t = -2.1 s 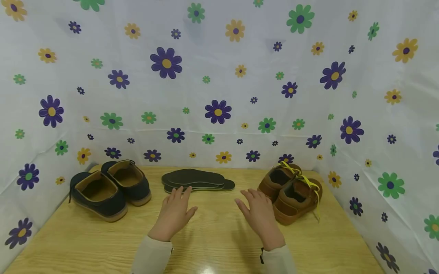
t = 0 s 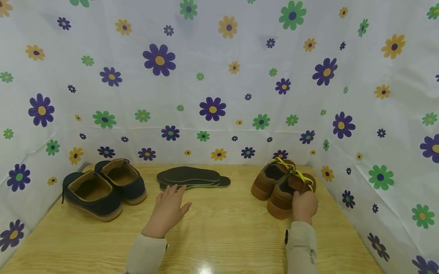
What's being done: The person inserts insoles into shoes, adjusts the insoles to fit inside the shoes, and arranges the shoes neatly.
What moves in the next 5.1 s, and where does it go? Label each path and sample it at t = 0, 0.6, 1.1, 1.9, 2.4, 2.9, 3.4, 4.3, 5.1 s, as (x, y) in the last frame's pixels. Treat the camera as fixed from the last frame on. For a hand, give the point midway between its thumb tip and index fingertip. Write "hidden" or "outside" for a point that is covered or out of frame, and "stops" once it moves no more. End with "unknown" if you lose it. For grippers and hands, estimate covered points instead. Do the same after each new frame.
brown shoe with yellow laces: (289, 195) (290, 200) (291, 207) (289, 221) (287, 231) (283, 237) (263, 236) (261, 229) (260, 227)
right hand: (289, 192) (293, 195) (295, 201) (292, 213) (292, 223) (286, 226) (267, 223) (268, 219) (262, 218)

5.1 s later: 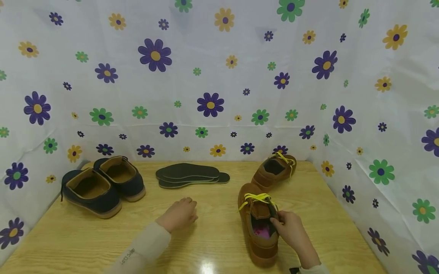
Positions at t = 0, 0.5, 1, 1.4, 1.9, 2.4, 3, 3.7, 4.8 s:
black insole: (187, 170) (187, 170) (187, 170) (188, 171) (189, 171) (188, 169) (194, 166) (212, 168) (225, 180)
left hand: (190, 207) (183, 186) (179, 169) (176, 171) (174, 176) (174, 168) (179, 167) (190, 170) (199, 183)
right hand: (261, 214) (261, 214) (261, 213) (261, 213) (261, 213) (260, 214) (259, 214) (255, 178) (240, 181)

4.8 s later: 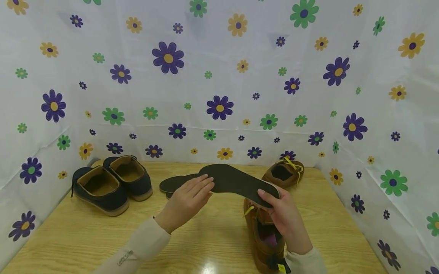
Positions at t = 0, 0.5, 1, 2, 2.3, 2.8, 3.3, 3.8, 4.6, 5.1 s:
brown shoe with yellow laces: (263, 234) (263, 234) (263, 234) (263, 234) (263, 234) (263, 234) (272, 230) stops
black insole: (236, 183) (234, 196) (233, 190) (245, 198) (253, 191) (284, 196) (302, 225) (314, 247) (291, 247) (282, 242)
left hand: (207, 185) (214, 188) (214, 185) (227, 191) (232, 184) (249, 194) (263, 212) (260, 204) (260, 200) (261, 200)
right hand: (248, 185) (238, 192) (243, 182) (232, 190) (246, 187) (275, 189) (292, 213) (300, 233) (281, 235) (273, 227)

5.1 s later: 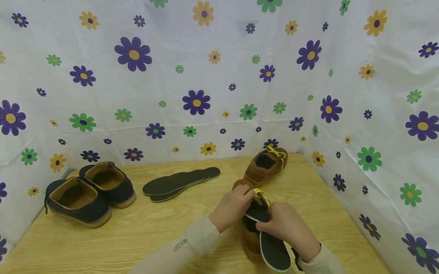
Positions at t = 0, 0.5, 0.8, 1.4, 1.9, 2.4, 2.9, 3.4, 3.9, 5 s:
black insole: (266, 233) (261, 231) (258, 228) (257, 227) (257, 225) (255, 221) (254, 220) stops
right hand: (256, 219) (248, 215) (246, 210) (246, 222) (249, 227) (247, 220) (243, 221) (247, 230) (247, 222) (247, 217)

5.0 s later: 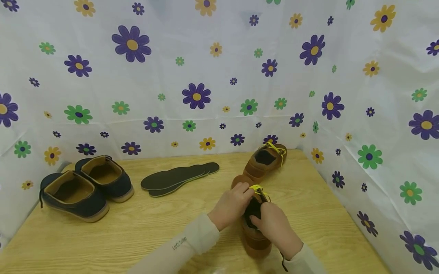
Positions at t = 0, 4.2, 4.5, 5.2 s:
black insole: (253, 214) hidden hidden (262, 219)
left hand: (243, 192) (240, 195) (239, 195) (235, 188)

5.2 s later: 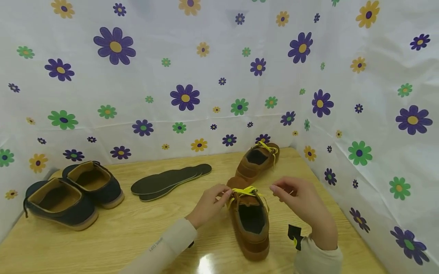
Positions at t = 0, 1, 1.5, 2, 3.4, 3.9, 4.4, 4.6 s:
brown shoe with yellow laces: (258, 161) (259, 161) (255, 159) (245, 160) (218, 176) (214, 185) (212, 189) (212, 190)
left hand: (226, 190) (243, 162) (233, 159) (222, 159) (203, 182) (202, 193) (205, 203) (206, 204)
right hand: (260, 186) (277, 180) (273, 181) (269, 182) (253, 189) (251, 195) (250, 200) (252, 205)

